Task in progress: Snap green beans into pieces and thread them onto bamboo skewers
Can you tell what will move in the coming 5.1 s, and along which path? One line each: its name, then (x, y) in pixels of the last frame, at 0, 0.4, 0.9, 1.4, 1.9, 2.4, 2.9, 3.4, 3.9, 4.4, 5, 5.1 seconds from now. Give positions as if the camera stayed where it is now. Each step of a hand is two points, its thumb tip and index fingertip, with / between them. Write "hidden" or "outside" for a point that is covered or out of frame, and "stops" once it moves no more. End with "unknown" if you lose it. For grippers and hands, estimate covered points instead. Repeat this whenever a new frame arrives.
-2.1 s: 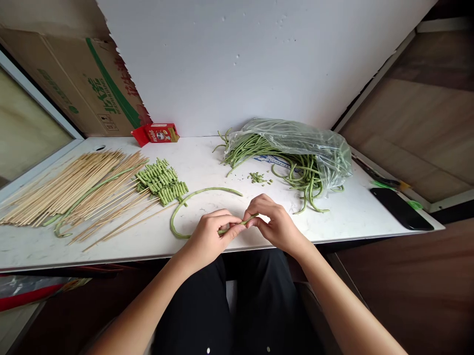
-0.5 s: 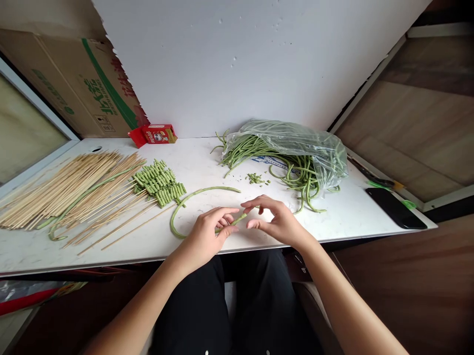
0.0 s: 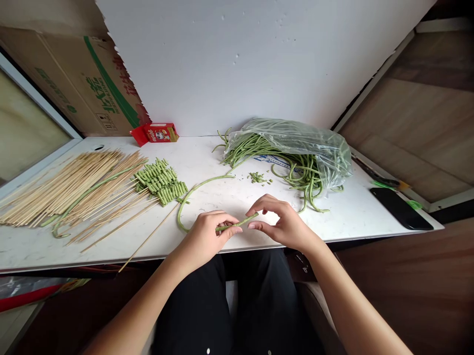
long green bean: (179, 216) (180, 217) (182, 216) (177, 215) (178, 214) (180, 212) (180, 209) (180, 209) (180, 211) (190, 209) stops
short green bean piece: hidden hidden hidden hidden hidden (248, 224) (262, 200) (265, 199) hidden hidden hidden hidden
left hand: (242, 227)/(241, 224) (241, 232)/(244, 236) (241, 237)/(243, 246) (240, 228)/(242, 232) (240, 225)/(241, 229) (240, 228)/(240, 237) (231, 220)/(242, 215) (232, 218)/(242, 214) (230, 219)/(238, 205) (237, 222)/(239, 220) (237, 232)/(241, 243) (238, 234)/(242, 244)
right hand: (247, 225)/(245, 217) (243, 227)/(243, 231) (245, 237)/(246, 239) (243, 230)/(237, 225) (243, 222)/(242, 225) (238, 229)/(240, 230) (261, 198)/(256, 197) (271, 192)/(262, 194) (254, 208)/(251, 199) (244, 223)/(240, 218) (241, 229)/(242, 237) (242, 232)/(244, 239)

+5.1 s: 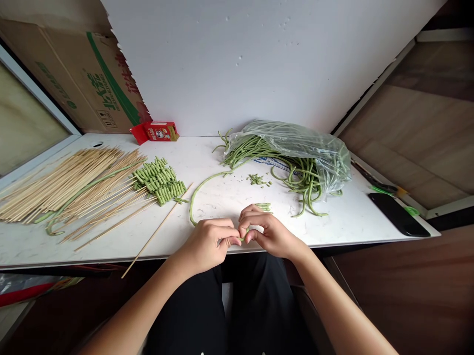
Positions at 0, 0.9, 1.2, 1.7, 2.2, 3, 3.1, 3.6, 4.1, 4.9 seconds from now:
long green bean: (191, 209) (190, 203) (190, 203) (194, 206) (195, 205) (195, 200) (196, 199) (197, 198) (201, 202) (206, 204)
left hand: (235, 235)/(240, 247) (227, 218)/(237, 217) (229, 220)/(239, 217) (234, 227)/(239, 212) (235, 227)/(238, 226) (232, 224)/(235, 224) (232, 224)/(235, 224) (224, 220)/(239, 218) (235, 231)/(238, 213) (229, 233)/(233, 244)
right hand: (240, 234)/(242, 241) (274, 204)/(260, 194) (274, 201)/(263, 186) (238, 230)/(234, 224) (239, 226)/(234, 222) (267, 198)/(259, 195) (269, 196)/(261, 193) (270, 197)/(259, 198) (239, 225)/(232, 222) (241, 230)/(237, 238)

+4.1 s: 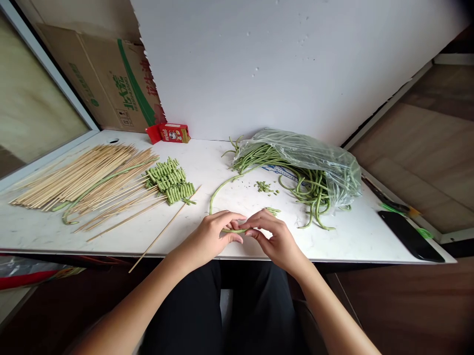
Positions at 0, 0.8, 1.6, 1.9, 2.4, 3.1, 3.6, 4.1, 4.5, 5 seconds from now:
long green bean: (211, 205) (215, 207) (213, 203) (213, 204) (216, 207) (215, 203) (218, 200) (227, 209) (225, 210) (222, 204)
left hand: (242, 237)/(247, 220) (235, 238)/(240, 250) (238, 237)/(238, 247) (242, 239)/(245, 246) (248, 240)/(249, 232) (245, 230)/(241, 233) (242, 236)/(240, 245) (243, 246)/(237, 255) (241, 244)/(234, 257) (241, 240)/(239, 246)
right hand: (247, 231)/(240, 228) (248, 236)/(244, 244) (271, 209)/(263, 206) (279, 206)/(273, 205) (254, 230)/(250, 225) (246, 234)/(243, 231) (249, 233)/(243, 244) (247, 241)/(240, 250) (243, 245)/(242, 256) (279, 204)/(272, 200)

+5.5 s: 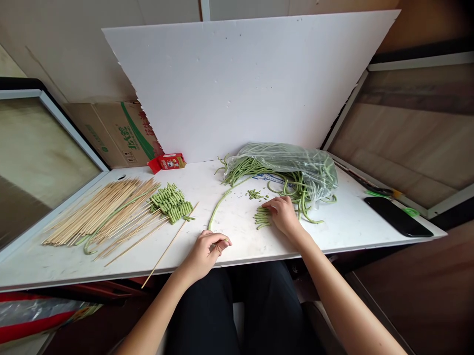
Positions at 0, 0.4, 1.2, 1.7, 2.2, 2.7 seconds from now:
long green bean: (212, 216) (212, 216) (201, 233) stops
left hand: (229, 240)/(230, 246) (229, 241)/(230, 245) (230, 244)/(236, 240) (231, 242)/(234, 243) (232, 247)/(233, 256) (234, 251)/(235, 261)
right hand: (273, 206)/(263, 207) (272, 211)/(262, 212) (231, 251)/(231, 242) (235, 247)/(233, 243) (238, 244)/(232, 252) (237, 248)/(236, 255)

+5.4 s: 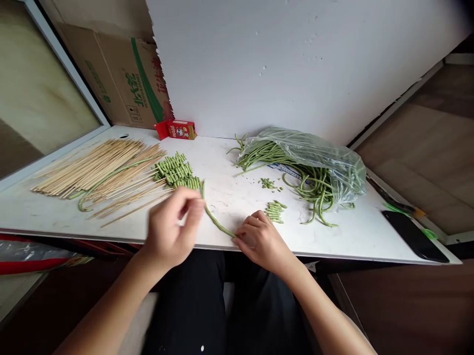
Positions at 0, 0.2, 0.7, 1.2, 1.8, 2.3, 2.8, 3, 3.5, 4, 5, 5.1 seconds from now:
long green bean: (218, 225) (203, 200) (206, 214) (207, 211) (204, 212) (203, 213) (205, 215) (206, 215) (203, 214) (225, 233) (204, 229) (205, 229)
short green bean piece: hidden hidden hidden (257, 234) (284, 202) (276, 204) hidden hidden hidden hidden hidden hidden
right hand: (235, 238)/(236, 237) (243, 228)/(241, 227) (255, 227)/(243, 234) (257, 232)/(257, 242) (289, 200)/(285, 199) (285, 203)/(276, 203) (272, 223)/(272, 218) (280, 234)/(280, 230) (277, 222)/(279, 223) (253, 243)/(250, 231) (249, 242)/(254, 249) (250, 244)/(254, 250)

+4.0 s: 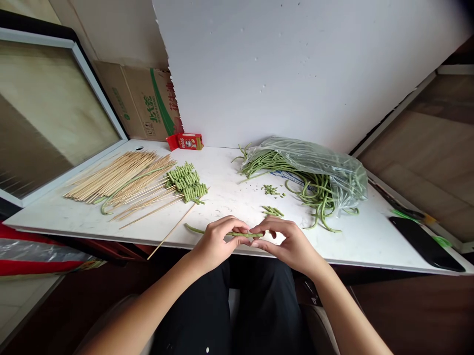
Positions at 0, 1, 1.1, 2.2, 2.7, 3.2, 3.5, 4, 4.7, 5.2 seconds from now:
long green bean: (228, 234) (210, 231) (211, 231) (225, 233) (229, 231) (232, 235) (235, 231) (210, 228) (220, 227) (226, 229)
short green bean piece: hidden (252, 247) (253, 248) (284, 210) (286, 214) (286, 214) (286, 214) (286, 214) hidden hidden
left hand: (251, 239)/(249, 230) (242, 242)/(253, 253) (243, 244)/(254, 254) (243, 234)/(247, 221) (243, 232)/(246, 223) (245, 235)/(247, 237) (244, 231)/(247, 231) (239, 238)/(246, 249) (236, 225)/(247, 220) (240, 230)/(245, 220)
right hand: (254, 243)/(251, 233) (251, 243)/(255, 250) (251, 245)/(256, 251) (289, 204)/(282, 201) (254, 234)/(249, 231) (251, 232)/(250, 237) (251, 233)/(249, 230) (249, 237)/(248, 244) (289, 207)/(286, 207) (300, 202)/(289, 207)

